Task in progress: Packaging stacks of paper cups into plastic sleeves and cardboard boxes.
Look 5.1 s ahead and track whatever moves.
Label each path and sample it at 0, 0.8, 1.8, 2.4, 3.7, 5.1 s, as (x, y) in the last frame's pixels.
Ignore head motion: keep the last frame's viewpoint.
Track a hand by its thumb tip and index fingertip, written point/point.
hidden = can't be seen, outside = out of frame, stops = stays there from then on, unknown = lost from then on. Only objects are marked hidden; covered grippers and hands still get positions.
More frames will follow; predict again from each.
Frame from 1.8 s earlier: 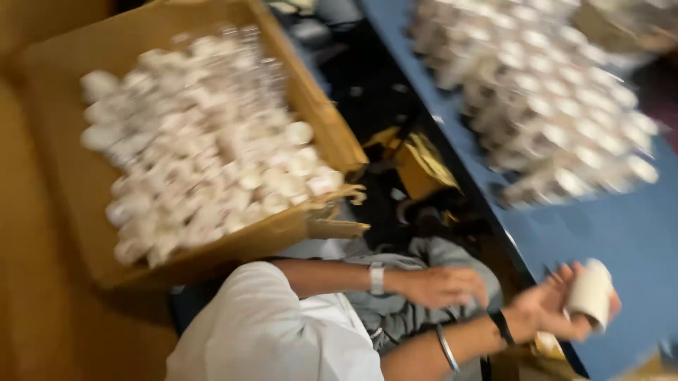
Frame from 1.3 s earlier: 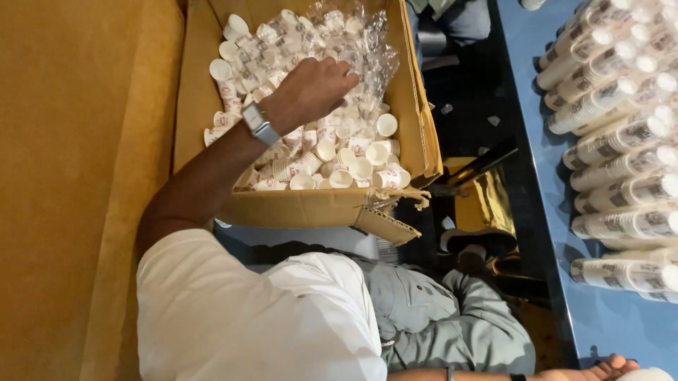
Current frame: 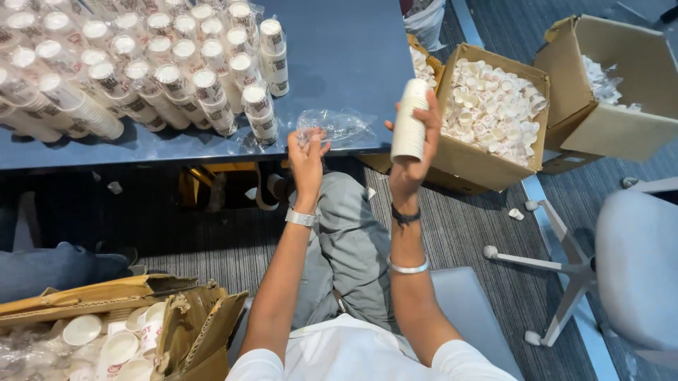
stack of white paper cups: (411, 121) (356, 105) (341, 110) (338, 111) (335, 112) (407, 118)
clear plastic sleeve: (334, 128) (328, 146) (323, 152) (328, 157) (321, 165) (366, 105)
left hand: (316, 136)/(313, 131) (315, 177)/(310, 177) (301, 163)/(299, 163) (322, 170)/(317, 171) (303, 175)/(304, 172) (344, 137)/(344, 130)
right hand: (412, 149)/(417, 109) (357, 116)/(359, 90) (339, 125)/(339, 96) (336, 126)/(334, 96) (333, 131)/(331, 99) (406, 127)/(415, 99)

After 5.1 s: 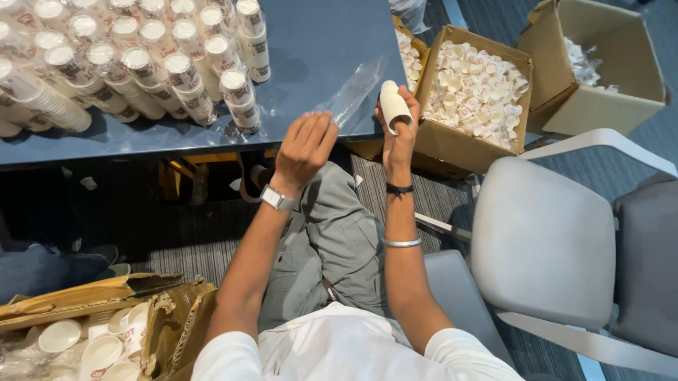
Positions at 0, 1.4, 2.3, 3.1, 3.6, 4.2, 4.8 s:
stack of white paper cups: (394, 107) (427, 167) (374, 170) (364, 170) (364, 163) (355, 141) (339, 181)
clear plastic sleeve: (352, 95) (308, 94) (328, 109) (323, 112) (335, 113) (354, 138) (341, 180)
left hand: (330, 129)/(330, 121) (365, 82)/(364, 80) (351, 148)/(350, 143) (345, 153)/(345, 146) (347, 158)/(346, 151) (378, 198)/(378, 190) (342, 195)/(332, 166)
right hand: (393, 117)/(402, 87) (439, 181)/(434, 153) (391, 179)/(376, 151) (383, 193)/(367, 152) (375, 182)/(370, 152) (366, 165)/(372, 157) (397, 185)/(393, 175)

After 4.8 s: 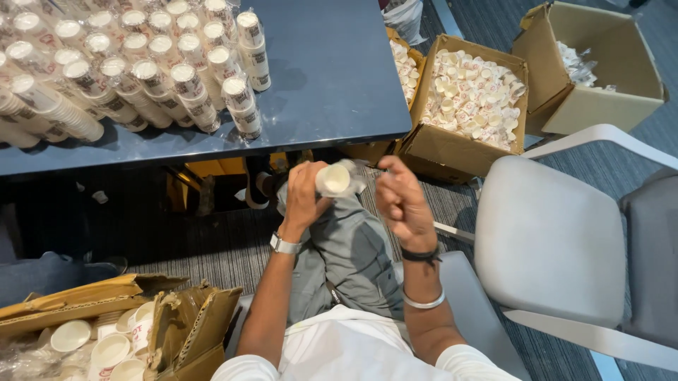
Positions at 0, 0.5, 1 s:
stack of white paper cups: (335, 179) (330, 202) (339, 169)
clear plastic sleeve: (337, 178) (331, 202) (342, 169)
left hand: (339, 193)/(328, 165) (347, 207)/(332, 192) (290, 170)/(312, 169)
right hand: (388, 176)/(384, 168) (332, 202)/(346, 170) (317, 181)/(329, 156)

